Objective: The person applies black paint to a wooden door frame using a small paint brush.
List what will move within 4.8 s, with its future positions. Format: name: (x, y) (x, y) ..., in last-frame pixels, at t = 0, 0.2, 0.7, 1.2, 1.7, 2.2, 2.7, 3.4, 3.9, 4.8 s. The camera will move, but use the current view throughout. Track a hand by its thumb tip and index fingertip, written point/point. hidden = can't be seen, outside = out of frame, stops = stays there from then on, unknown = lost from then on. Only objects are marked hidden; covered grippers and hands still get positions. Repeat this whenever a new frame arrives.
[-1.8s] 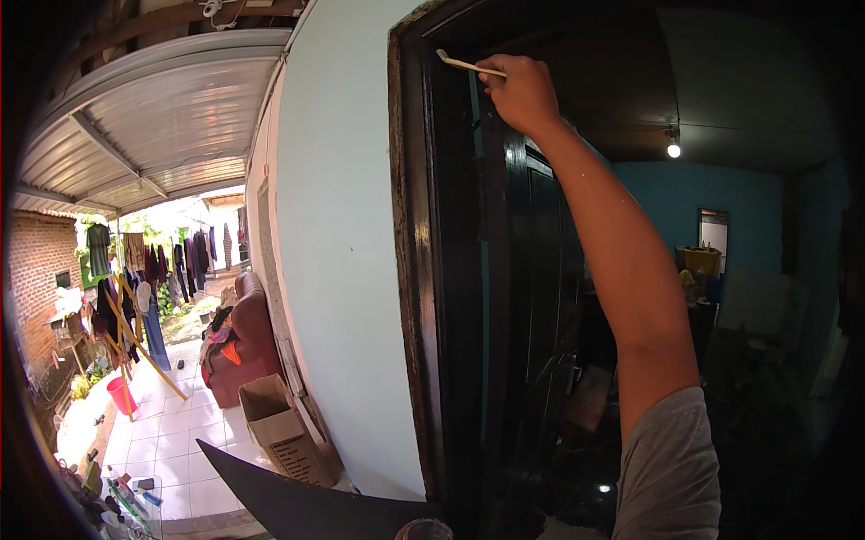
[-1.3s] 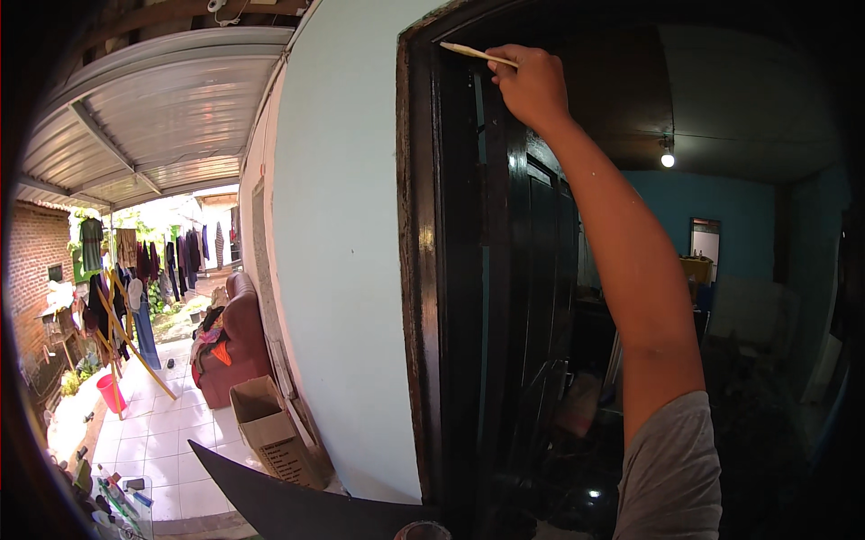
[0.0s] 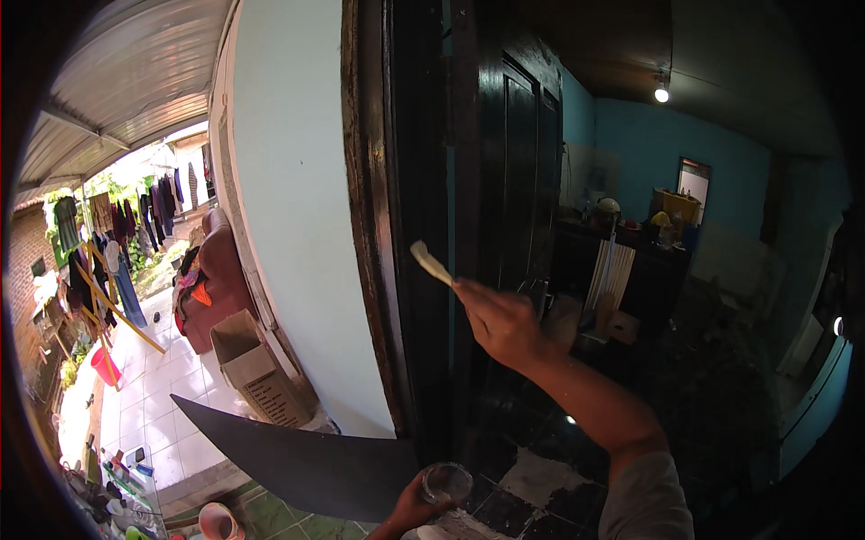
small paint brush with pale handle: (445, 277) (463, 373) (464, 400) (465, 422) (531, 452) (501, 483) (502, 477) (530, 471) stops
clear plastic cup: (446, 485) (444, 488) (455, 490) (447, 506) (464, 485) (477, 490) (481, 492) (495, 487) (492, 487) (480, 483)
left hand: (458, 500)/(442, 469) (457, 504)/(439, 473) (473, 509)/(450, 475) (466, 521)/(440, 492) (480, 505)/(455, 469) (487, 511)/(472, 471) (490, 512)/(470, 473) (506, 508)/(481, 472) (504, 506)/(479, 472) (491, 501)/(469, 466)
right hand: (468, 304)/(458, 285) (482, 370)/(467, 362) (504, 53)/(500, 48) (476, 428)/(467, 422) (544, 449)/(540, 448) (496, 489)/(496, 481) (507, 474)/(509, 472) (541, 460)/(539, 463) stops

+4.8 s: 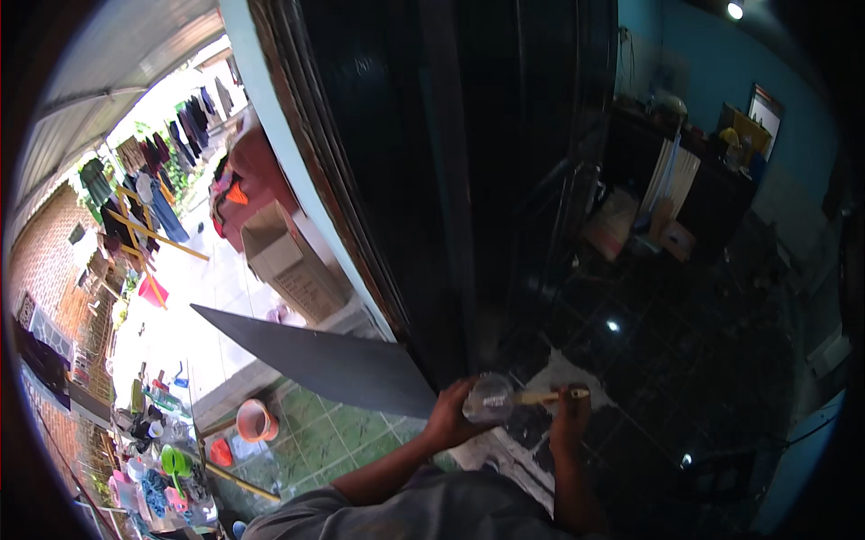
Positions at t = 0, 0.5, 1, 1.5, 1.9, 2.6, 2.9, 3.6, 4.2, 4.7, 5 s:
small paint brush with pale handle: (545, 397) (610, 222) hidden hidden hidden outside hidden outside outside outside hidden
clear plastic cup: (488, 400) (451, 392) (408, 381) (427, 378) (435, 372) (448, 383) (462, 377) (447, 382) (433, 387) (417, 363) (414, 331)
left hand: (495, 424)/(480, 378) (459, 417)/(450, 371) (421, 410)/(403, 368) (448, 401)/(416, 373) (457, 395)/(426, 367) (465, 403)/(435, 368) (480, 399)/(452, 359) unknown
right hand: (564, 389)/(563, 390) (621, 237)/(624, 236) unknown

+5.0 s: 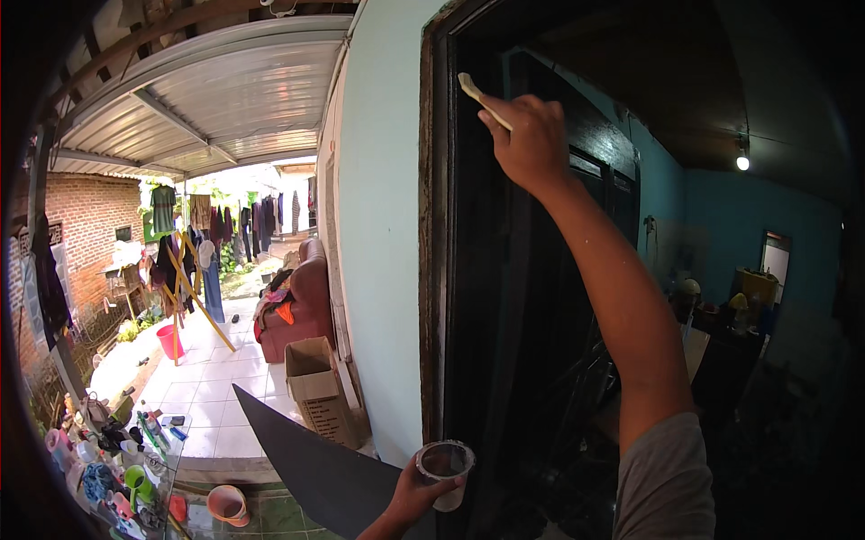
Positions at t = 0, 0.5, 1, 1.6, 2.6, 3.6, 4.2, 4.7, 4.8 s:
small paint brush with pale handle: (482, 100) (468, 107) (468, 143) (496, 135) (498, 155) (483, 200) (511, 133) (502, 123) (489, 148)
clear plastic cup: (445, 471) (454, 446) (463, 452) (456, 463) (446, 466) (440, 473) (471, 464) (464, 458) (463, 459)
left hand: (461, 480)/(444, 452) (472, 451)/(453, 421) (481, 459)/(461, 428) (472, 471)/(455, 442) (462, 473)/(445, 444) (453, 482)/(442, 450) (485, 476)/(470, 440) (477, 466)/(461, 436) unknown
right hand: (484, 116)/(484, 105) (474, 121)/(472, 109) (472, 161)/(470, 148) (493, 128)/(494, 130) (497, 171)/(497, 158) (485, 207)/(485, 195) (506, 150)/(506, 135) (500, 144)/(497, 128) (492, 167)/(490, 153)

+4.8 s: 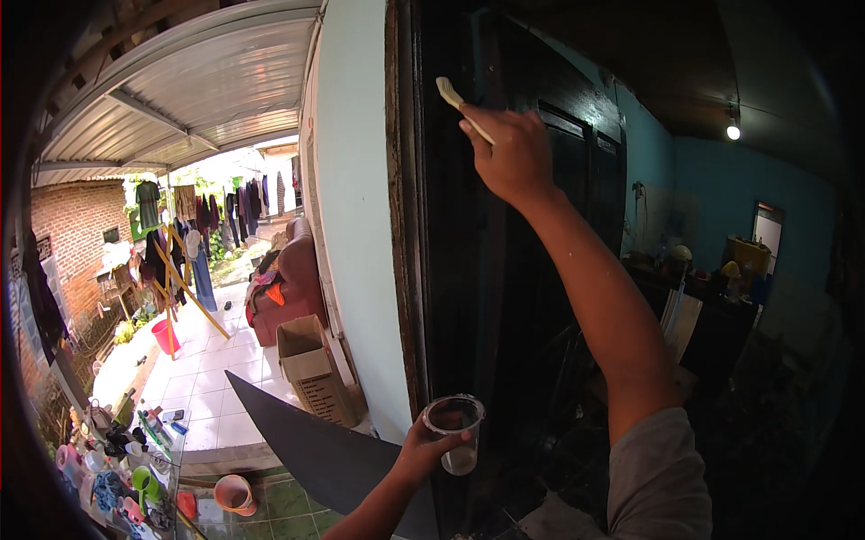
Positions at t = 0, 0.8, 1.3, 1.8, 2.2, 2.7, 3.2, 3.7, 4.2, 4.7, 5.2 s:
small paint brush with pale handle: (462, 108) (479, 46) (475, 244) (472, 157) (468, 231) (460, 148) (468, 95) (469, 242) (457, 134) (518, 351) (465, 493)
clear plastic cup: (454, 430) (447, 436) (453, 435) (451, 438) (443, 442) (444, 442) (446, 440) (447, 440) (445, 440) (436, 454) (423, 506)
right hand: (467, 127)/(464, 113) (472, 61)/(471, 57) (471, 241)/(470, 236) (473, 166)/(474, 158) (471, 230)/(469, 224) (459, 163)/(460, 154) (469, 87)/(465, 89) (469, 243)/(467, 232) (454, 146)/(455, 136) (512, 360)/(515, 352) (471, 491)/(474, 488)

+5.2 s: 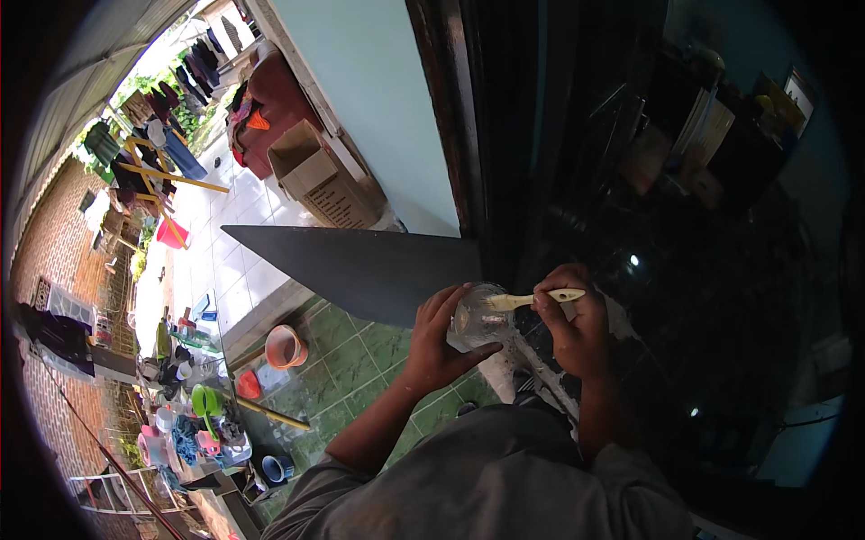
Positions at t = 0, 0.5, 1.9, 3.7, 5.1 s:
small paint brush with pale handle: (532, 298) (484, 357) (547, 352) (589, 293) hidden
clear plastic cup: (478, 317) (478, 357) (488, 359) (492, 311) (439, 282)
left hand: (495, 348)/(467, 284) (477, 386)/(469, 333) (491, 386)/(473, 334) (507, 327)/(482, 285) (451, 309)/(432, 265)
right hand: (541, 296)/(543, 292) (481, 363)/(485, 352) (562, 343)/(559, 348) (602, 295)/(599, 295) unknown

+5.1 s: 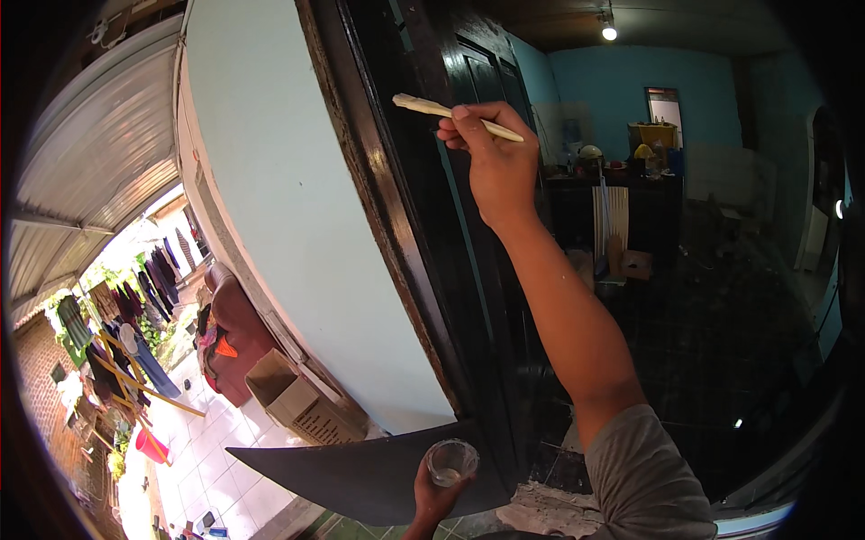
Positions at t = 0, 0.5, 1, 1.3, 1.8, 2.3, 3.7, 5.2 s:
small paint brush with pale handle: (457, 115) (458, 142) (453, 232) (453, 88) (448, 236) (480, 274) (469, 200) (593, 433)
clear plastic cup: (451, 463) (447, 461) (448, 458) (446, 460) (460, 456) (458, 456) (459, 453) (498, 476)
left hand: (471, 479)/(440, 452) (470, 475)/(438, 449) (467, 473)/(436, 447) (468, 474)/(436, 446) (478, 473)/(448, 443) (479, 471)/(448, 441) (472, 474)/(455, 438) (514, 491)/(484, 463)
right hand: (458, 123)/(454, 127) (462, 151)/(460, 156) (448, 227)/(456, 234) (440, 96)/(440, 106) (444, 232)/(451, 239) (471, 259)/(479, 267) (462, 193)/(475, 199) (598, 438)/(596, 436)

